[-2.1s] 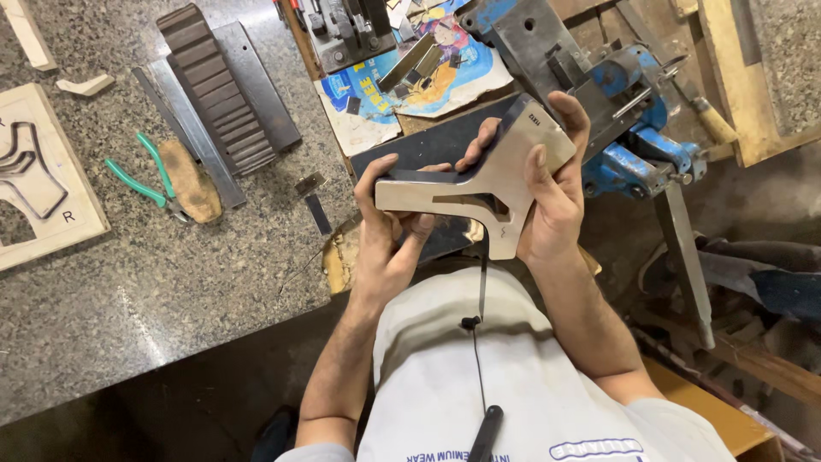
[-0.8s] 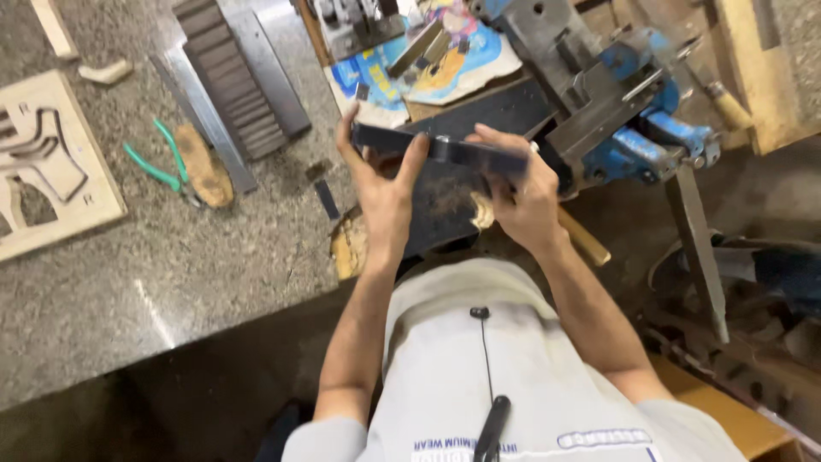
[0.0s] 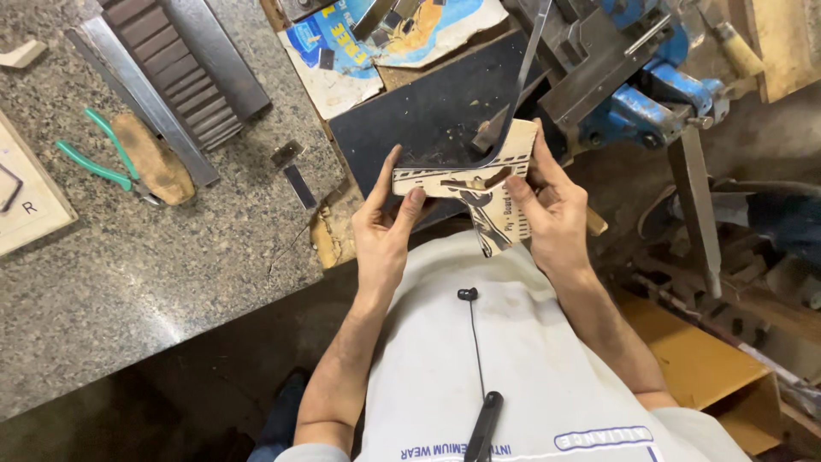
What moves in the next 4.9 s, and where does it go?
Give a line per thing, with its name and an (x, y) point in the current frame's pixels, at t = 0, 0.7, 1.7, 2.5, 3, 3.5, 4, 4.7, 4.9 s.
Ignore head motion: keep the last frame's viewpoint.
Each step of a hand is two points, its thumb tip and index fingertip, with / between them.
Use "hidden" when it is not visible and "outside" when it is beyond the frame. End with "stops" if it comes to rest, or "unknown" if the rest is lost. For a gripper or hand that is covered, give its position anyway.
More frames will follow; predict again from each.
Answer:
Y-shaped plywood template: (485, 195) (495, 174) (448, 207) (461, 154) (494, 149) (468, 141) (467, 148) (412, 146) (416, 148)
bent dark steel strip: (494, 157) (496, 142) (425, 218) (432, 194) (429, 204) (426, 195) (431, 198) (404, 172) (408, 169)
left hand: (420, 192)/(397, 148) (426, 194)/(404, 151) (438, 197)/(442, 170) (441, 192)/(432, 148) (370, 182)/(373, 159) (404, 220)/(413, 192) (400, 221)/(418, 197) (359, 207)/(377, 184) (363, 209)/(379, 186)
right hand: (506, 176)/(534, 122) (474, 195)/(561, 94) (472, 217)/(443, 163) (448, 201)/(458, 126) (479, 184)/(475, 133) (459, 187)/(440, 141) (461, 188)/(441, 144) (430, 191)/(428, 151) (440, 185)/(443, 175)

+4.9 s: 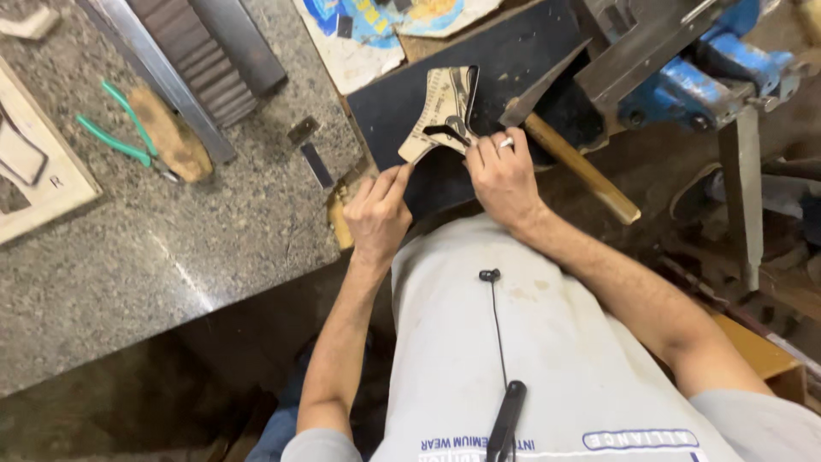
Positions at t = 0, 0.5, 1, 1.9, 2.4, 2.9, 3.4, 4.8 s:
bent dark steel strip: (436, 146) (439, 140) (440, 138) outside outside outside outside (644, 114)
long steel lever of the blue bender: (744, 193) (744, 193) (744, 193) (726, 252) (693, 227) (696, 231) (701, 255) (776, 223)
left hand: (388, 188)/(405, 164) (391, 183)/(409, 158) (381, 169)/(392, 151) outside outside outside outside (524, 85)/(585, 83)
right hand: (471, 164)/(474, 152) (481, 162)/(478, 150) (488, 158)/(487, 143) (761, 305)/(784, 315) (726, 278)/(742, 288) (735, 281)/(748, 284) (717, 282)/(728, 283) (693, 98)/(723, 22)

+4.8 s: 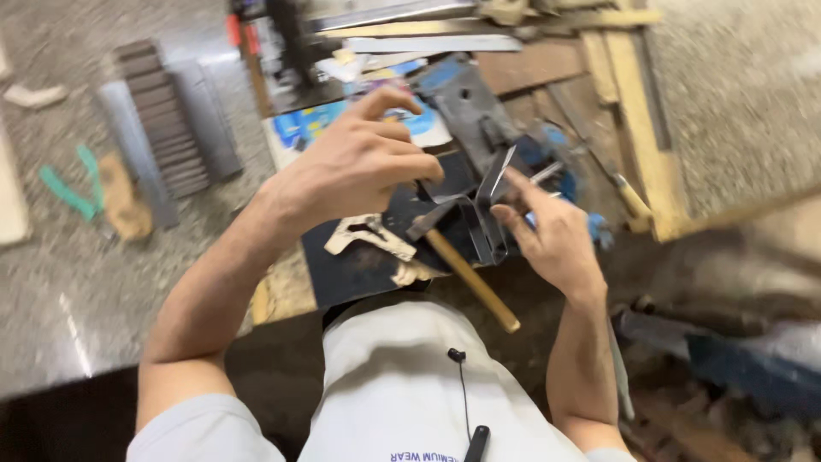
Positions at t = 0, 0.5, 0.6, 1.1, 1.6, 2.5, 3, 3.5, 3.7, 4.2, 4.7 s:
Y-shaped plywood template: (364, 232) (364, 232) (364, 232) (375, 222) (362, 211) (364, 244) (381, 261) (381, 268) (388, 265) (395, 268) (388, 281)
bent dark steel strip: (472, 212) (372, 221) (370, 213) (276, 248) (320, 256) (363, 270) (377, 272) (370, 264) (384, 268) (393, 276) (383, 266)
left hand: (395, 175)/(427, 179) (298, 184)/(296, 165) (303, 198)/(281, 167) (247, 230)/(256, 225) (294, 238)/(305, 233) (355, 268)/(360, 238) (383, 284)/(383, 248) (379, 275)/(375, 241) (392, 289)/(372, 247) (394, 302)/(391, 263) (394, 280)/(387, 253)
right hand: (509, 213)/(518, 172) (388, 227)/(382, 211) (385, 226)/(381, 214) (385, 247)/(376, 202) (360, 243)/(385, 164) (365, 290)/(379, 220) (387, 266)/(371, 219) (390, 264)/(376, 234) (396, 256)/(387, 231) (404, 259)/(396, 231) (403, 281)/(395, 243)

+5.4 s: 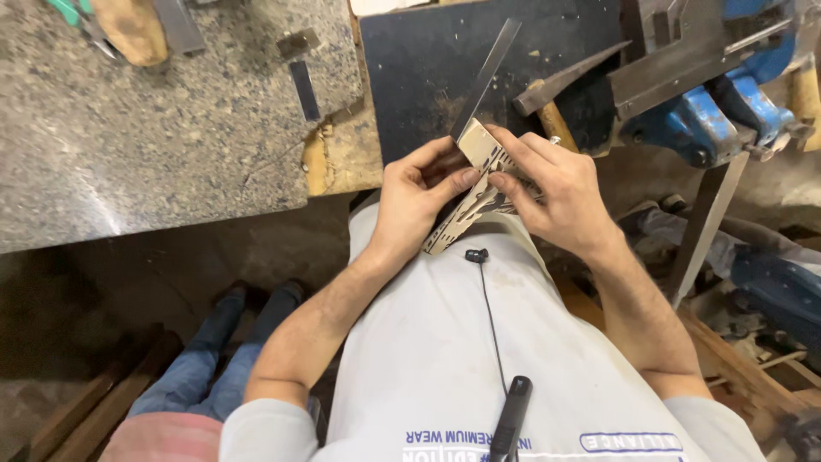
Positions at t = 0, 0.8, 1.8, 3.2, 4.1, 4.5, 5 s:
Y-shaped plywood template: (480, 184) (477, 89) (574, 100) (574, 100) (466, 176) (549, 71) (476, 131)
bent dark steel strip: (457, 146) (328, 88) outside outside (422, 166) (346, 163) (392, 176)
long steel lever of the blue bender: (703, 231) (703, 231) (637, 258) (607, 238) (701, 246) stops
left hand: (469, 170)/(464, 138) (326, 82)/(303, 52) outside outside (414, 145)/(399, 83) (325, 151)/(312, 95) (383, 167)/(388, 124)
right hand: (490, 176)/(489, 121) (507, 99)/(527, 62) (657, 313)/(672, 317) (619, 294)/(631, 295) (452, 203)/(477, 146) (532, 135)/(589, 15) (494, 176)/(499, 48)

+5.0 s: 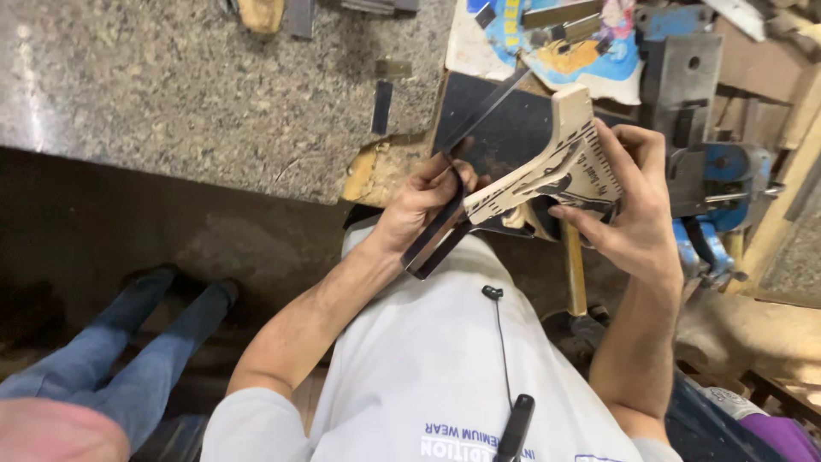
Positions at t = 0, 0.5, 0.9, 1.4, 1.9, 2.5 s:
Y-shaped plywood template: (558, 173) (499, 231) (512, 248) (526, 254) stops
bent dark steel strip: (457, 190) (475, 217) (485, 235) (498, 217) (501, 217) (490, 232)
left hand: (454, 180)/(470, 148) (474, 205)/(490, 190) (484, 229)/(491, 175) (502, 245)/(504, 190) (502, 245)/(507, 192) (496, 239)/(505, 181)
right hand: (546, 215)/(591, 123) (516, 240)/(515, 188) (518, 257)/(523, 213) (521, 262)/(525, 220) (520, 267)/(525, 224) (498, 285)/(535, 213)

